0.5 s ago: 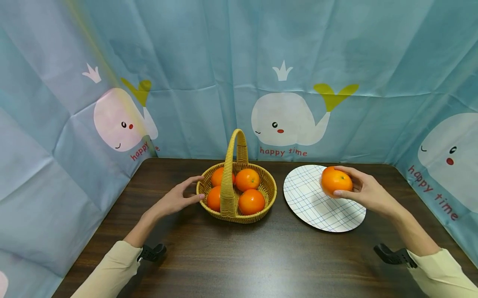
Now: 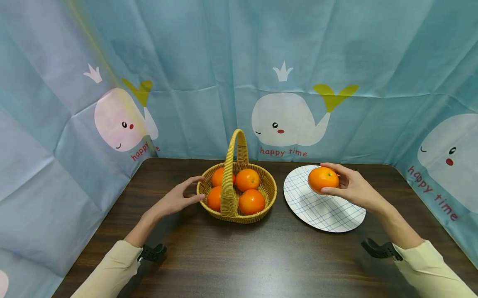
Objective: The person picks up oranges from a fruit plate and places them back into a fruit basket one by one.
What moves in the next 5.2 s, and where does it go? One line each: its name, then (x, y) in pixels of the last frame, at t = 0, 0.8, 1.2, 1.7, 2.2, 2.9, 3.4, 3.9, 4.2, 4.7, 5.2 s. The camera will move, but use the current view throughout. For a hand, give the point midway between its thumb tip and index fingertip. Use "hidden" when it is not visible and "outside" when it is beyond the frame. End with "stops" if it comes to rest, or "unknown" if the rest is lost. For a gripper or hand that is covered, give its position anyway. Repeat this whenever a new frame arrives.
orange: (323, 180) (307, 179) (301, 178) (294, 179) (279, 179) (266, 182) stops
right hand: (319, 178) (302, 177) (296, 177) (288, 177) (272, 177) (258, 181) (268, 178) (296, 176) (311, 176) (346, 170) (350, 171)

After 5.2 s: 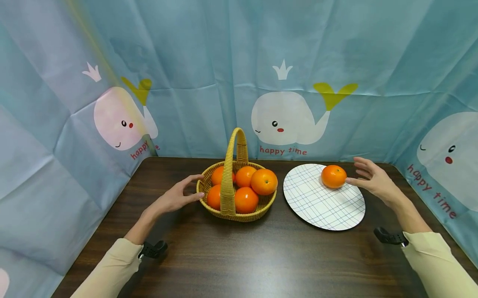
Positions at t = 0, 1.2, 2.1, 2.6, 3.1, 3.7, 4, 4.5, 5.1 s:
orange: (334, 176) (332, 175) (313, 165) (294, 168) (272, 174) (258, 168) (255, 167) (221, 169) (203, 178)
right hand: (349, 169) (331, 174) (316, 165) (297, 170) (274, 176) (259, 169) (255, 168) (267, 167) (309, 171)

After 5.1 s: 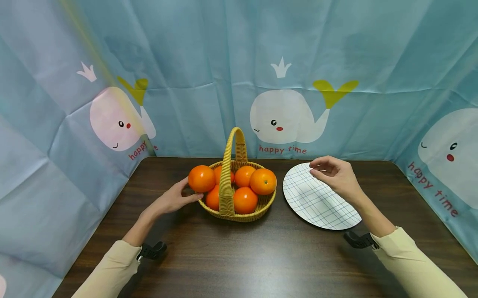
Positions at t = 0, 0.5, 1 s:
right hand: (308, 171) (325, 174) (329, 177)

